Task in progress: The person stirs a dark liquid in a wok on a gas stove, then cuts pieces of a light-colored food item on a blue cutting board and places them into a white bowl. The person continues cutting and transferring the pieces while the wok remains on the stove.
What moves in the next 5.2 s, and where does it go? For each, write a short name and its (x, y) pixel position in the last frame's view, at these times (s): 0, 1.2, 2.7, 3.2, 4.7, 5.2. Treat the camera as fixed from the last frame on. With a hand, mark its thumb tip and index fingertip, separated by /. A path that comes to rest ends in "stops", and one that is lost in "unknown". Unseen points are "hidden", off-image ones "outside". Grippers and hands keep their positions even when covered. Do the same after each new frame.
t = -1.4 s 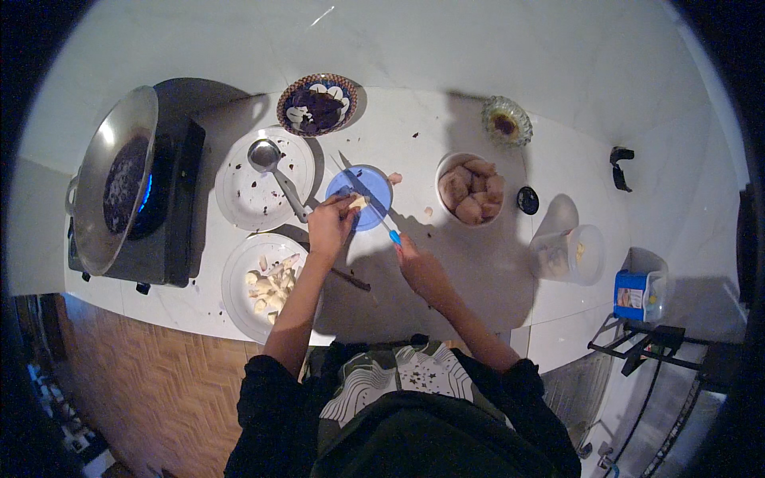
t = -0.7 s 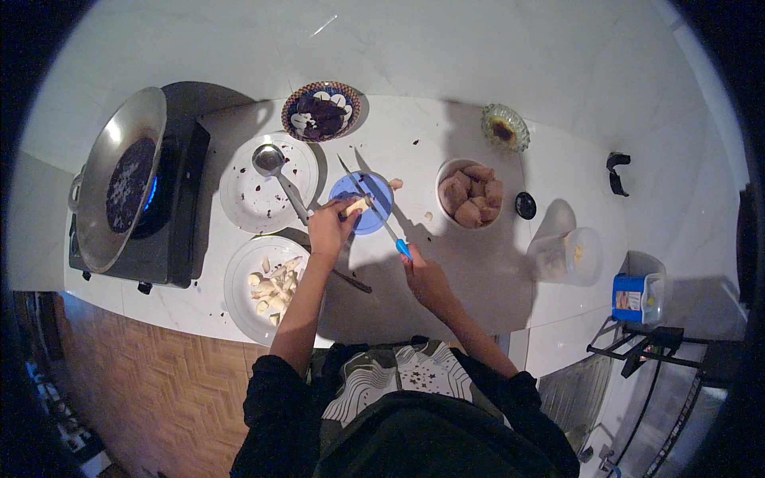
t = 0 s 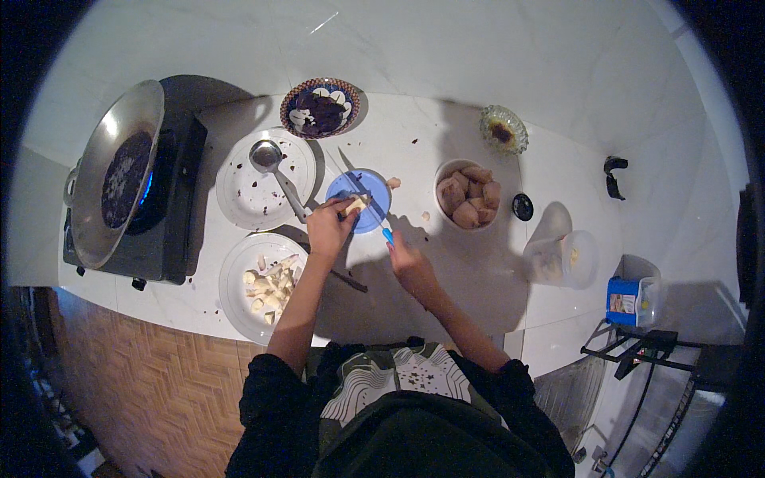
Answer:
right hand: (388, 248)/(394, 234) (392, 247)/(396, 239) (388, 250)/(394, 240) (385, 239)/(390, 223) (382, 246)/(389, 234) (375, 231)/(381, 222)

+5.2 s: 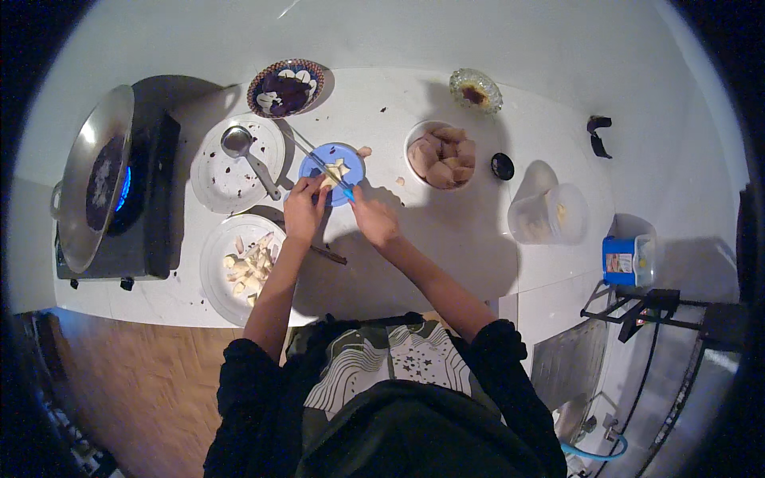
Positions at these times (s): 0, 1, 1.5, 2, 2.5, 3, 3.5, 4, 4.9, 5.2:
knife with blue handle: (338, 183) (355, 198) (356, 187) (357, 198) (357, 201) (346, 194) (340, 191) (338, 180) (375, 201) (385, 202)
right hand: (350, 203)/(356, 193) (367, 221)/(371, 209) (368, 208)/(371, 200) (372, 224)/(378, 214) (372, 224)/(376, 215) (361, 215)/(365, 199) (351, 211)/(356, 196) (350, 201)/(357, 190) (386, 227)/(383, 235) (401, 227)/(393, 234)

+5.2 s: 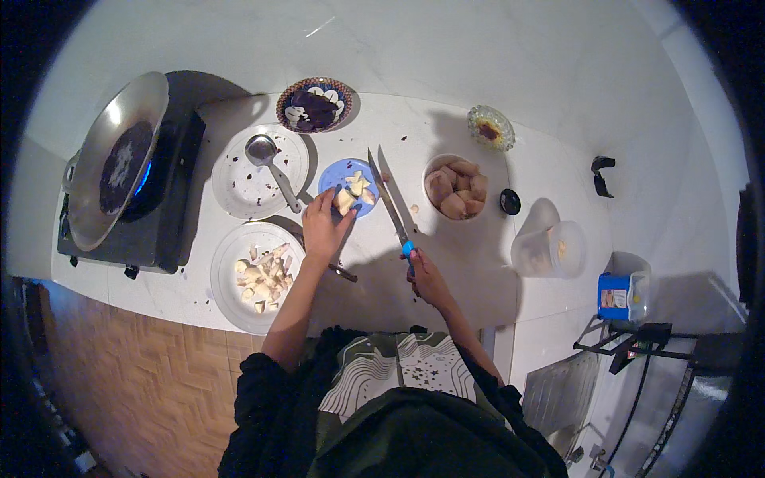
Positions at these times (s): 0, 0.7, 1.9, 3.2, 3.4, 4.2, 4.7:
knife with blue handle: (399, 227) (410, 222) (407, 234) (395, 226) (395, 224) (398, 223) (387, 237)
round blue cutting board: (349, 189) (349, 191) (350, 228) stops
large piece of peeled ginger: (344, 201) hidden (341, 245) stops
handful of cut ginger chunks: (357, 184) (355, 183) (294, 222) hidden hidden hidden hidden
small cut ginger chunk: (368, 197) (368, 197) (368, 197) (368, 197) (363, 235) (363, 235) (266, 272)
left hand: (352, 212)/(334, 190) (368, 205)/(368, 187) (305, 225)/(304, 216) (364, 232)/(358, 225) (364, 230)/(358, 226) (363, 231)/(357, 223) (280, 261)/(276, 256)
right hand: (412, 253)/(403, 259) (418, 248)/(405, 253) (417, 256)/(401, 263) (407, 249)/(391, 255) (407, 247)/(390, 254) (408, 244)/(391, 251) (399, 261)/(386, 269)

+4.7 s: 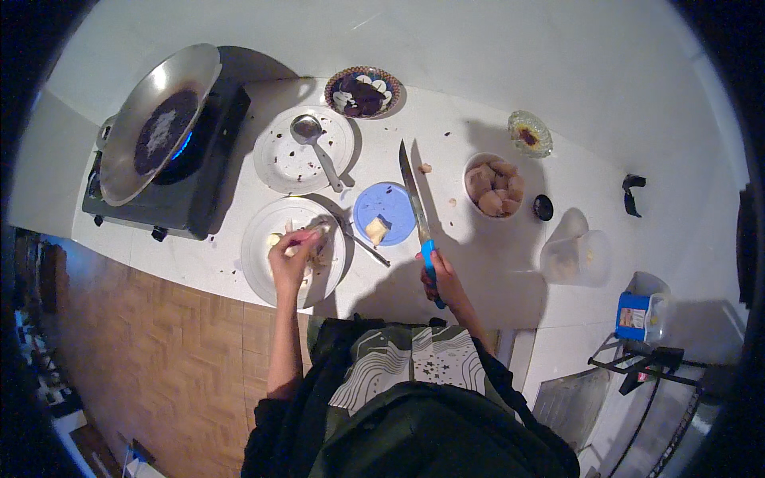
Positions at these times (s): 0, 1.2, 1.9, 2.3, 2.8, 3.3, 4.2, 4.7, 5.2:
knife with blue handle: (423, 227) (418, 240) (415, 251) (411, 245) (400, 229) (406, 230) (403, 235) (397, 228) (402, 234)
large piece of peeled ginger: (378, 229) (380, 209) (382, 215) stops
left hand: (316, 238)/(312, 233) (384, 223)/(381, 203) (381, 222)/(378, 208) (381, 222)/(380, 209) (382, 223)/(381, 208) (382, 222)/(379, 208) stops
right hand: (433, 251)/(419, 258) (431, 274)/(425, 276) (428, 280)/(431, 279) (424, 271)/(427, 271) (408, 253)/(411, 247) (417, 253)/(420, 254) (412, 256)/(413, 256) (403, 250)/(411, 247) (412, 255)/(416, 258)

